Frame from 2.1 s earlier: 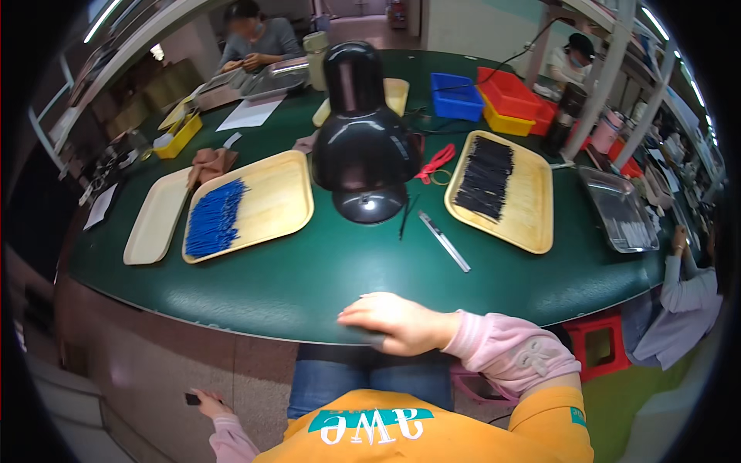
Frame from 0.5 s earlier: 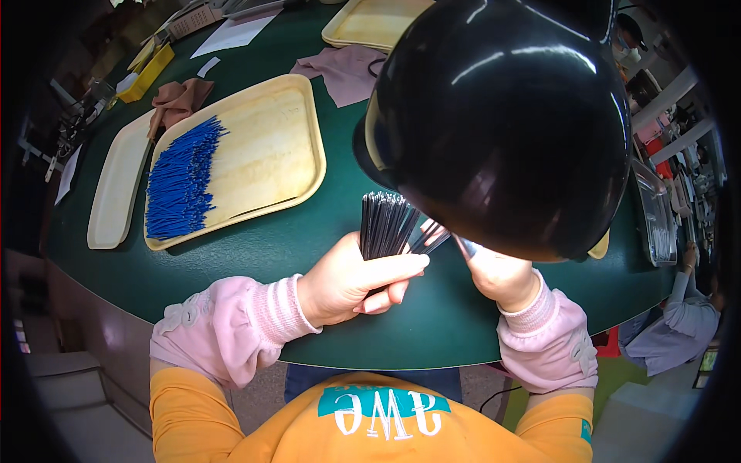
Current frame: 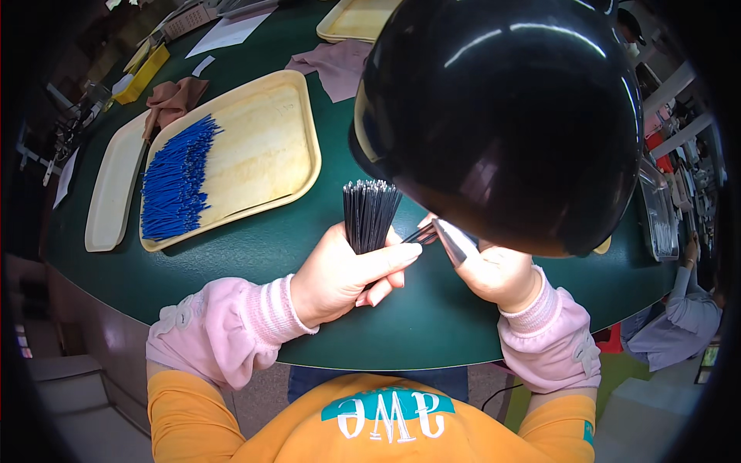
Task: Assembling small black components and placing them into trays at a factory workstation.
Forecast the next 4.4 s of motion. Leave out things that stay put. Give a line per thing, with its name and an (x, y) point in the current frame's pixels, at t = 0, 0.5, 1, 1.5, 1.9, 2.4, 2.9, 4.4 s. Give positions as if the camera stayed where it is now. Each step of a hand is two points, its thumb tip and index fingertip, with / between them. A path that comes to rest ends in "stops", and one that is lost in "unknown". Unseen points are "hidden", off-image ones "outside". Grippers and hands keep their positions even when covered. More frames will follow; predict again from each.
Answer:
large bundle of thin black rods: (369, 220) (376, 226) (375, 231) (374, 233) (375, 236) (376, 232) (374, 229) (370, 228)
left hand: (411, 247)/(400, 267) (409, 250)/(407, 268) (417, 266)/(411, 282) (410, 263)/(415, 279) (416, 259)/(429, 272) (413, 252)/(416, 268) stops
right hand: (446, 243)/(443, 226) (445, 239)/(441, 219) (454, 233)/(459, 209) (459, 233)/(463, 208) (434, 252)/(424, 244) (436, 249)/(428, 223) (462, 231)/(464, 195) (461, 225)/(461, 202)

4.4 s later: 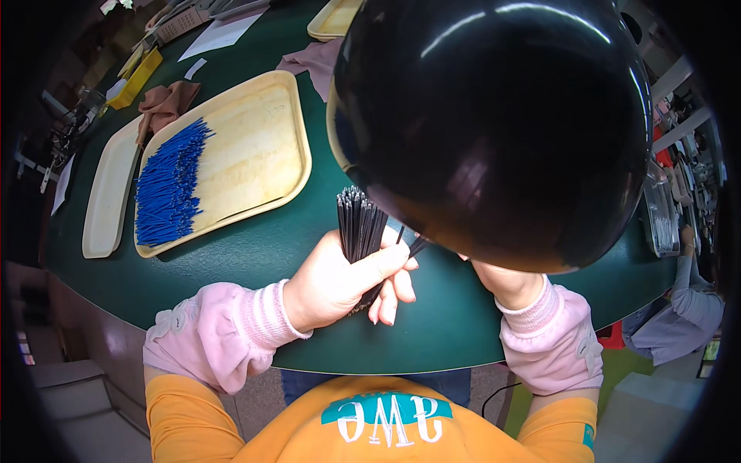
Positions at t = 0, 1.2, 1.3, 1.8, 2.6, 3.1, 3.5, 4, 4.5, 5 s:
left hand: (401, 253)/(407, 270) (407, 259)/(396, 284) (408, 260)/(400, 285) (406, 258)/(418, 274) (403, 257)/(395, 277) (404, 263)/(398, 277) (405, 259)/(400, 281) (401, 264)/(411, 278) (404, 257)/(399, 282) (407, 256)/(398, 278)
right hand: (456, 225)/(455, 200) (462, 228)/(453, 230) (457, 228)/(445, 230) (427, 259)/(419, 252) (446, 236)/(443, 218) (436, 253)/(424, 240) (450, 235)/(441, 210) (419, 268)/(411, 250) (444, 236)/(438, 216) (448, 237)/(442, 223)

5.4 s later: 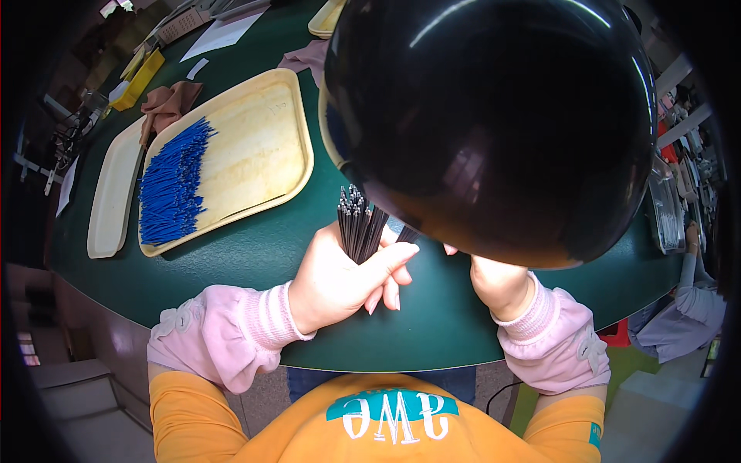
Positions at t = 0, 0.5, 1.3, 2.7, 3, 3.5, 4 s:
large bundle of thin black rods: (361, 228) (365, 231) (368, 232) (388, 235) (361, 220) stops
left hand: (409, 253)/(401, 272) (411, 256)/(403, 267) (411, 253)/(405, 264) (420, 256)/(426, 280) (406, 244)/(395, 265) (403, 242)/(399, 262) (403, 246)/(402, 264)
right hand: (454, 235)/(448, 223) (448, 231)/(444, 225) (442, 233)/(435, 242) (441, 230)/(427, 240) (442, 225)/(435, 211) (459, 224)/(452, 220) (456, 230)/(443, 219)

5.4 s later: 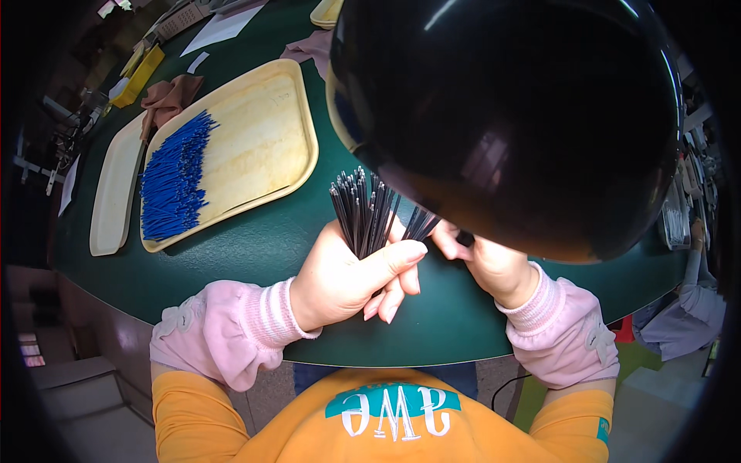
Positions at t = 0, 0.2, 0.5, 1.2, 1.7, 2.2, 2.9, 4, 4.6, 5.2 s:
large bundle of thin black rods: (366, 216) (367, 219) (376, 221) (377, 222) (367, 218) (365, 215) (358, 202) (369, 211) (364, 215) (365, 218)
small bunch of thin black rods: (464, 238) (475, 235) (493, 230) (492, 229) hidden hidden hidden hidden (491, 229) hidden
left hand: (417, 251)/(406, 278) (419, 251)/(406, 278) (427, 252)/(412, 273) (427, 248)/(415, 266) (418, 242)/(409, 260) (416, 239)/(405, 255) (400, 225)/(381, 263) (415, 238)/(413, 249) (419, 241)/(407, 262) (419, 243)/(408, 261)
right hand: (463, 210)/(434, 215) (457, 221)/(459, 204) (454, 226)/(451, 220) (456, 229)/(448, 228) (466, 219)/(464, 211) (467, 219)/(463, 214) (460, 223)/(458, 199) (436, 230)/(424, 211) (456, 217)/(448, 204) (463, 214)/(459, 203)

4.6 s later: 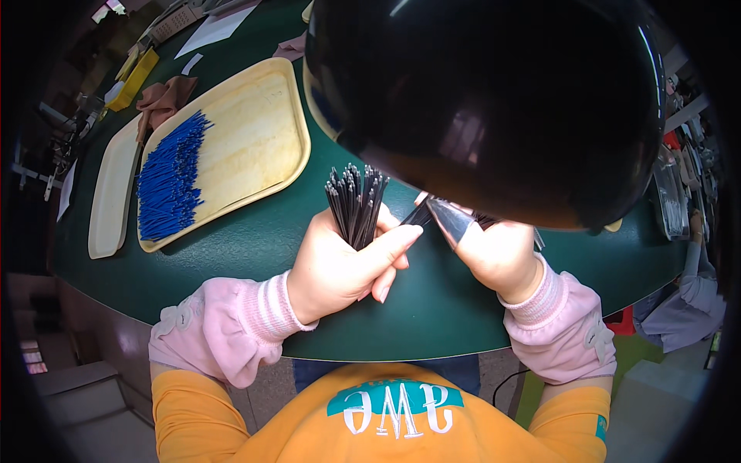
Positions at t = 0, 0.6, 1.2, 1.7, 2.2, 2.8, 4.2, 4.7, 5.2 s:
small bunch of thin black rods: (485, 220) hidden hidden hidden (471, 227) (446, 230) hidden hidden hidden
left hand: (412, 233)/(401, 255) (413, 235)/(402, 253) (412, 233)/(401, 252) (410, 229)/(402, 250) (401, 225)/(401, 244) (401, 226)/(396, 246) (416, 234)/(404, 257) (398, 220)/(391, 247) (401, 221)/(394, 249)
right hand: (450, 209)/(441, 196) (456, 206)/(452, 195) (462, 197)/(456, 194) (459, 201)/(451, 195) (472, 179)/(444, 202) (450, 184)/(435, 193) (437, 207)/(436, 219) (451, 196)/(448, 196) (454, 196)/(453, 195)

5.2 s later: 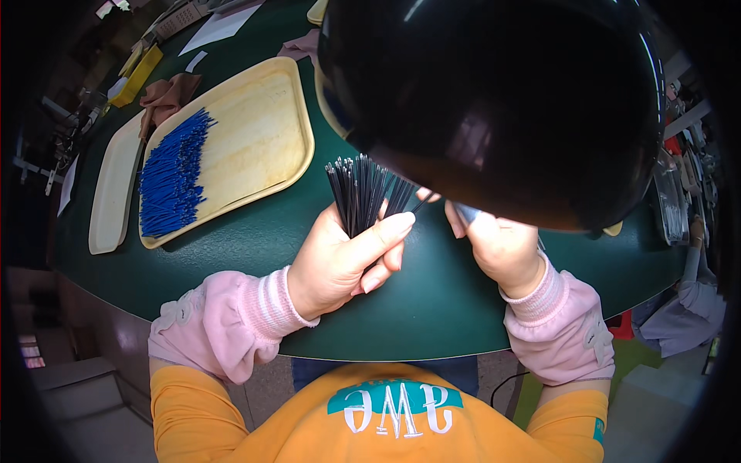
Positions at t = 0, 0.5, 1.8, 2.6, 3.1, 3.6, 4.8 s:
large bundle of thin black rods: (360, 199) (358, 203) (375, 204) (366, 204) (368, 208) (368, 206) (374, 216)
small bunch of thin black rods: hidden (501, 214) (470, 217) (473, 226) (480, 220) (487, 214) (458, 228)
left hand: (404, 221)/(396, 249) (405, 223)/(403, 245) (412, 226)/(411, 243) (410, 228)/(402, 259) (416, 233)/(404, 258) (412, 227)/(401, 254) (411, 235)/(403, 256)
right hand: (457, 198)/(455, 197) (455, 203)/(451, 187) (429, 212)/(423, 202) (456, 209)/(452, 198) (457, 207)/(445, 222) (458, 204)/(443, 212) (454, 194)/(434, 210)

